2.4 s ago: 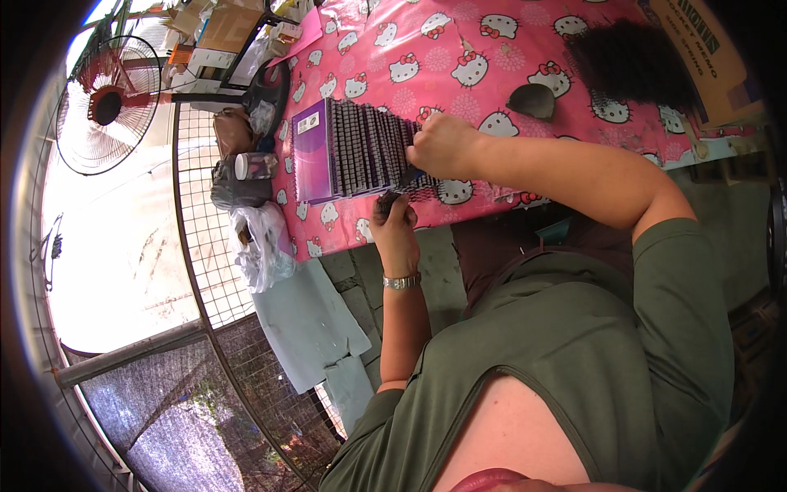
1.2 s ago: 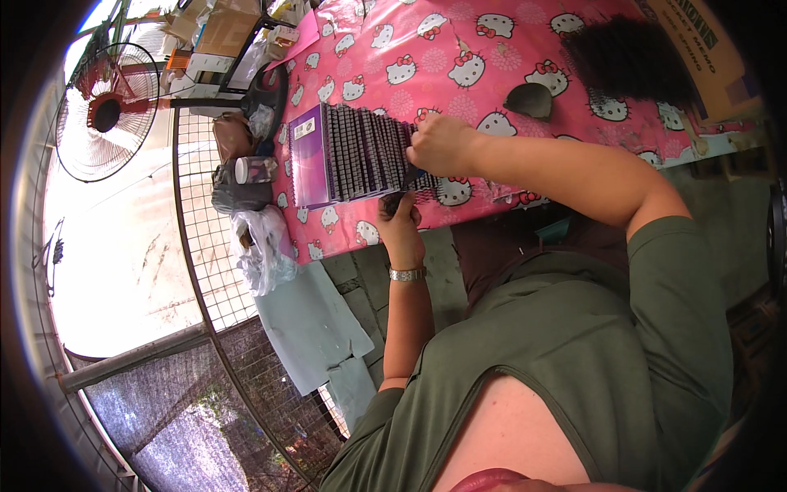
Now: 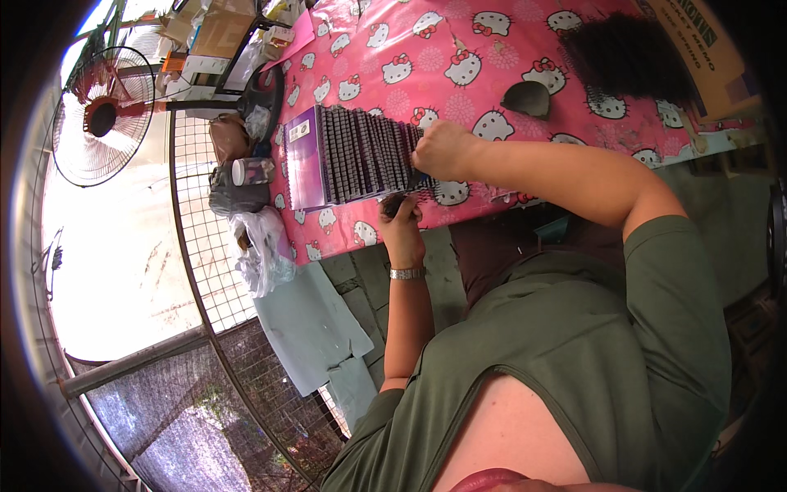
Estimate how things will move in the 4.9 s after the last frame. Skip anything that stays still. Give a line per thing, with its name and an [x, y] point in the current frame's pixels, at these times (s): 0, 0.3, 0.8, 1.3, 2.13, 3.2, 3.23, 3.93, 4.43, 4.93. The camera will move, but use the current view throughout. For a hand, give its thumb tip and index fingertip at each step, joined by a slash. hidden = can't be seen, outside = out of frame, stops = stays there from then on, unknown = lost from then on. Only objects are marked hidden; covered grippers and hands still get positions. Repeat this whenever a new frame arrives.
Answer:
blue-handled cutting pliers: [418, 176] [422, 171] [423, 174] [422, 177] [429, 170] [432, 173] [432, 174] [435, 174] [437, 170] [443, 172]
bunch of black spiral coil offcuts: [392, 204] [390, 209] [393, 207] [396, 206] [406, 201] [410, 204] stops
left hand: [410, 197]/[407, 201] [405, 199]/[400, 201] [409, 199]/[403, 202] [412, 197]/[405, 200] [425, 192]/[413, 196] [427, 196]/[415, 198] stops
right hand: [432, 163]/[436, 160] [432, 157]/[432, 153] [435, 162]/[439, 160] [434, 166]/[440, 165] [436, 155]/[438, 152] [442, 161]/[441, 156] [441, 163]/[441, 157] [442, 162]/[446, 159] [445, 160]/[449, 157] [452, 162]/[454, 159]

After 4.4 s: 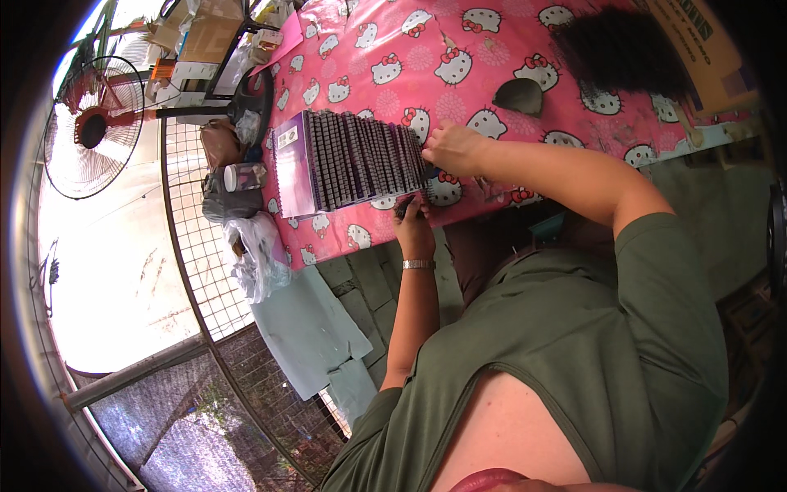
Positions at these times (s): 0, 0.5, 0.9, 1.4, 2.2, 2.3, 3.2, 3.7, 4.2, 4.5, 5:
blue-handled cutting pliers: [429, 171] [436, 173] [429, 182] [432, 179] [448, 166] [463, 157] [461, 155] [368, 193] [373, 195] [377, 186] [378, 183]
bunch of black spiral coil offcuts: [403, 207] [409, 205] [410, 203] [415, 200] [426, 202] [418, 219] hidden hidden hidden hidden hidden
left hand: [419, 198]/[413, 199] [425, 197]/[414, 197] [428, 197]/[416, 196] [433, 193]/[417, 192] [437, 199]/[424, 194] [426, 215]/[420, 210] [215, 190]/[215, 181] [339, 162]/[313, 149] [339, 169]/[312, 152] [340, 175]/[312, 147] [343, 180]/[312, 139]
right hand: [437, 161]/[441, 158] [444, 163]/[447, 159] [442, 171]/[447, 169] [444, 171]/[450, 169] [458, 158]/[455, 152] [475, 157]/[464, 143] [466, 166]/[451, 143] [377, 208]/[359, 181] [376, 206]/[375, 183] [384, 205]/[379, 181] [385, 198]/[380, 175]

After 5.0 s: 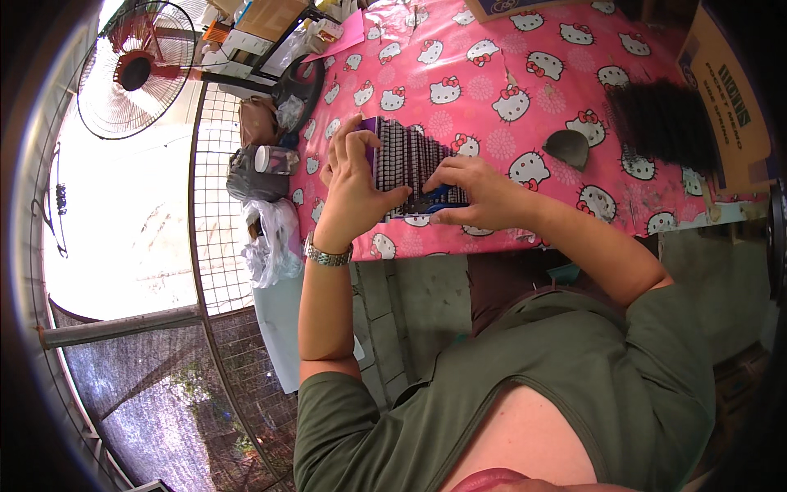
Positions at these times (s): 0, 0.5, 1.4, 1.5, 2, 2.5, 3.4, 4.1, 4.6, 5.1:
blue-handled cutting pliers: [430, 200] [439, 197] [444, 199] [448, 193] [449, 193] [455, 198] [458, 199] [456, 203] [454, 203] [461, 198]
right hand: [434, 217]/[433, 193] [438, 215]/[434, 193] [443, 221]/[442, 199] [447, 214]/[443, 190] [446, 208]/[445, 185] [456, 211]/[451, 188] [457, 220]/[455, 202] [460, 222]/[451, 198] [458, 224]/[455, 209] [459, 217]/[459, 200]

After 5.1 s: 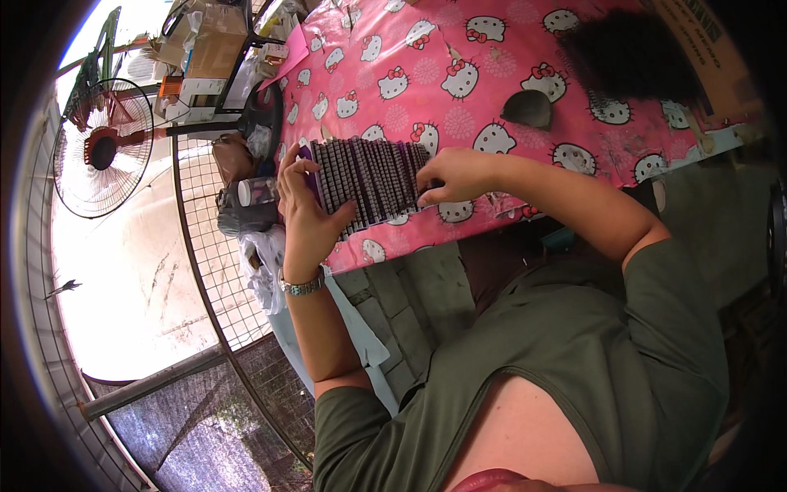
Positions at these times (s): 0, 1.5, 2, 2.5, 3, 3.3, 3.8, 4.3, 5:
blue-handled cutting pliers: [428, 189] [435, 188] [438, 189] stops
right hand: [429, 210]/[428, 192] [436, 206]/[432, 189] [440, 210]/[437, 192] [442, 209]/[435, 190] [440, 209]/[437, 195] [444, 207]/[438, 187] [450, 205]/[440, 186] [453, 209]/[441, 186] [443, 206]/[446, 198]

